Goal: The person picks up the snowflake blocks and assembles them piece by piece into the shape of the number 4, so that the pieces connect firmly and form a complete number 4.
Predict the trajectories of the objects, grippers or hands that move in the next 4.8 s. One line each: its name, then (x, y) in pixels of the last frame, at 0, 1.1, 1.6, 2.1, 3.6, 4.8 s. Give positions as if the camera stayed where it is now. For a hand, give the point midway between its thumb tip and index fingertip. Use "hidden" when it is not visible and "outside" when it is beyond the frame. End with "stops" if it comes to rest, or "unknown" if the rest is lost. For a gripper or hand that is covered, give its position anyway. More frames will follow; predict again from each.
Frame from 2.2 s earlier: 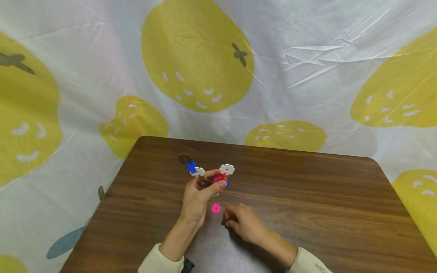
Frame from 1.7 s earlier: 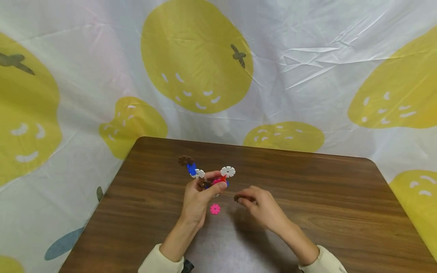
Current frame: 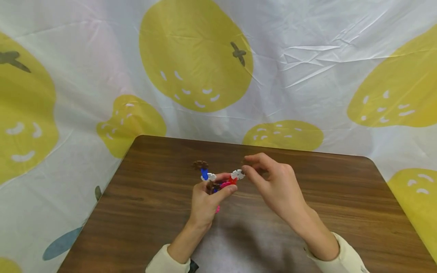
multicolored snowflake block assembly: (220, 183) (218, 181) (214, 179) (210, 178) (202, 179) (213, 181)
brown snowflake block: (244, 168) (242, 165) (236, 163) (232, 161) (224, 162) (235, 167)
brown snowflake block: (239, 183) (239, 183) (239, 183) (239, 183) (236, 183) (249, 158)
left hand: (236, 179) (232, 176) (229, 175) (225, 174) (217, 176) (226, 179)
right hand: (245, 164) (252, 152) (259, 150) (248, 166) (238, 178) (251, 158)

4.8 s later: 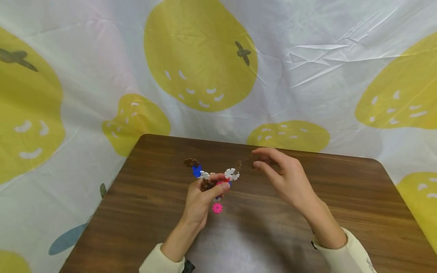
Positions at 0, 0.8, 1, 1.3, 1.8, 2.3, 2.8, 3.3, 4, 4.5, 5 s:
brown snowflake block: (251, 159) (247, 160) (245, 160) (246, 159) (244, 158) (245, 159) (245, 159) (240, 161) (235, 161) (239, 160) (243, 162)
left hand: (229, 179) (233, 181) (234, 180) (233, 180) (235, 178) (234, 177) (235, 178) (233, 179) (230, 178) (224, 172) (225, 171)
right hand: (254, 159) (252, 158) (250, 159) (250, 159) (248, 157) (247, 157) (247, 157) (244, 159) stops

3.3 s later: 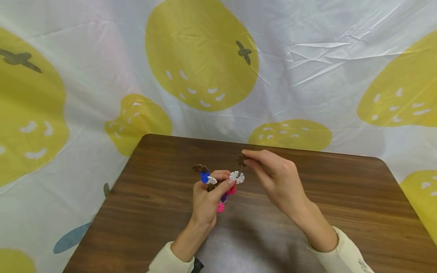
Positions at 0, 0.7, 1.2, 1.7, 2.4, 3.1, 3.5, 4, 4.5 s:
multicolored snowflake block assembly: (221, 184) (218, 184) (220, 183) (220, 183) (219, 183) (204, 179) (206, 179) (212, 180) (211, 180)
brown snowflake block: (240, 168) (237, 168) (238, 168) (239, 171) (239, 169) (222, 162) (224, 163) (230, 164) (230, 164)
brown snowflake block: (242, 159) (238, 159) (241, 158) (243, 160) (243, 160) (225, 153) (227, 154) (234, 155) (234, 156)
left hand: (235, 178) (232, 177) (226, 171) (227, 170) (231, 174) (217, 171) (218, 170) (223, 171) (222, 172)
right hand: (246, 158) (242, 156) (244, 156) (244, 156) (243, 157) (264, 151) (252, 166) (232, 179) (232, 182)

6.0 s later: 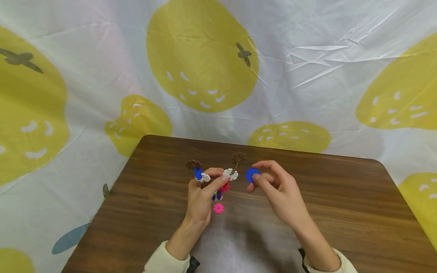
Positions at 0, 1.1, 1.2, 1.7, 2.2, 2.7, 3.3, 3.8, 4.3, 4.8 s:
brown snowflake block: (236, 166) (238, 168) (238, 168) (233, 164) stops
brown snowflake block: (239, 158) (241, 160) (240, 159) (236, 155) (233, 155) stops
blue snowflake block: (253, 175) (244, 178) (244, 178) (241, 176) (238, 175) (236, 174) (234, 174) (232, 174) (233, 174) (237, 175)
pink snowflake block: (218, 208) (218, 208) (218, 208) (218, 208) (218, 208) (218, 208) (221, 209) (230, 200) (249, 183) (252, 180)
right hand: (254, 170) (246, 174) (246, 174) (248, 170) (241, 179) (226, 199) (223, 205) (232, 195) (250, 180) (254, 177)

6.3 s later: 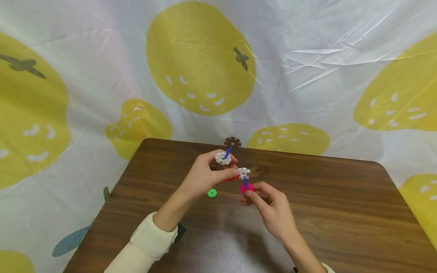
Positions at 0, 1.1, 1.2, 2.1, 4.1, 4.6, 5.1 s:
multicolored snowflake block assembly: (230, 170) (231, 164) (232, 163) (226, 164) (221, 163) (223, 162) (225, 163)
brown snowflake block: (254, 173) (263, 165) (264, 163) (257, 167) (252, 167) stops
brown snowflake block: (264, 171) (275, 163) (275, 162) (269, 166) (263, 166) (261, 162) (263, 162)
blue snowflake block: (246, 183) (252, 175) (251, 173) (245, 176) (239, 175) (239, 172) (242, 173)
pink snowflake block: (247, 189) (250, 182) (249, 181) (244, 182) (238, 179) (238, 176) (240, 177)
green snowflake block: (212, 193) (212, 193) hidden hidden hidden (237, 200) (257, 184)
left hand: (239, 166) (229, 173) (235, 172) (241, 164) (235, 165) (236, 163) (238, 163)
right hand: (246, 189) (249, 181) (248, 180) (244, 182) unknown

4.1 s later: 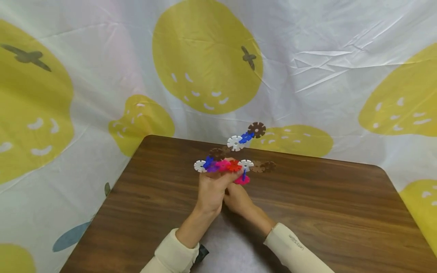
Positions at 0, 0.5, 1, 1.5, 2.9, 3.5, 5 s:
brown snowflake block: (268, 167) (266, 163) (268, 163) hidden hidden hidden (260, 164)
green snowflake block: hidden (240, 200) (263, 185) (261, 160) (251, 156) (249, 155) (241, 156)

